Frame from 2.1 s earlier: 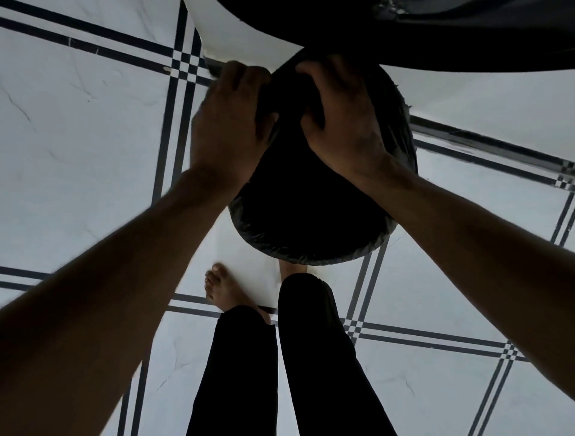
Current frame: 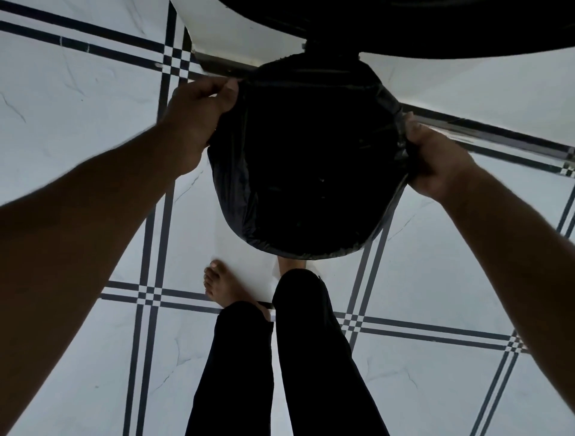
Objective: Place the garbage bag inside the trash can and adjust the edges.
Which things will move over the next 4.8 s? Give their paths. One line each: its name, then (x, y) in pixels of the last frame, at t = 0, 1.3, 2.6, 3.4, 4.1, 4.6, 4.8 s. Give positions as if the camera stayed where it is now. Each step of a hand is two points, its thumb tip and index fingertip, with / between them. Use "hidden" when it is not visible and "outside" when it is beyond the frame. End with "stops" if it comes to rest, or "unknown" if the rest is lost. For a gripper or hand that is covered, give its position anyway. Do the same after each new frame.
black garbage bag: (308, 157) (302, 157) (307, 158) (303, 167) stops
left hand: (237, 83)/(244, 82) (198, 146)/(202, 150) (197, 202)/(230, 207) (210, 208)/(235, 206) unknown
right hand: (398, 116)/(382, 122) (397, 190)/(410, 185) (409, 226)/(376, 222) unknown

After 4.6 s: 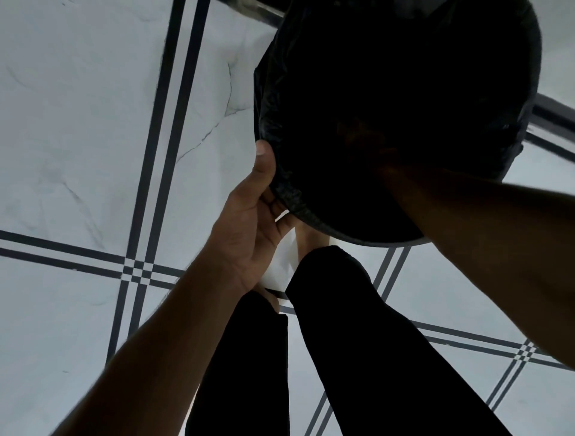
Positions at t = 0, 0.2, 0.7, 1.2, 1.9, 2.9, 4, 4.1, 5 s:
black garbage bag: (395, 112) (394, 118) (389, 104) (391, 99) (385, 102) (393, 108) (394, 111) (396, 108) (392, 117)
left hand: (263, 155)/(302, 156) (265, 160)/(296, 155) (240, 168)/(281, 178) (246, 172)/(293, 183) (251, 173)/(293, 184) outside outside outside outside/(288, 42)

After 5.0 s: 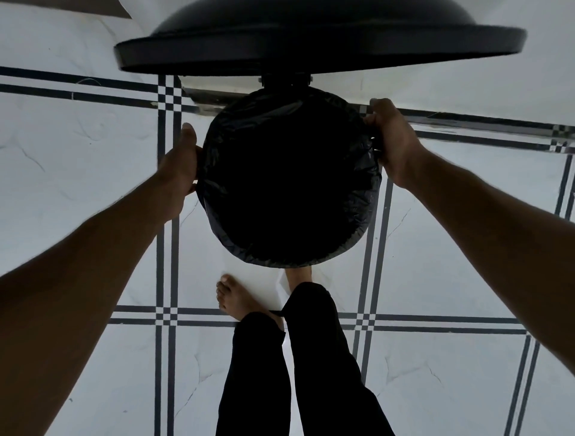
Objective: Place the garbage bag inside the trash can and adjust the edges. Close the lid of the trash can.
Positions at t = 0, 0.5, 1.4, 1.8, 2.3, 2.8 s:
black round trash can lid: (316, 36) (316, 36) (291, 129) (289, 174) (287, 168) (281, 156)
left hand: (189, 124)/(213, 155) (164, 133)/(186, 142) (175, 166)/(137, 144) (231, 238)/(213, 225) (238, 217)/(222, 218) (237, 213)/(201, 201)
right hand: (371, 104)/(355, 130) (392, 114)/(386, 102) (425, 185)/(409, 175) (351, 238)/(356, 220) (328, 237)/(347, 208) (327, 224)/(345, 197)

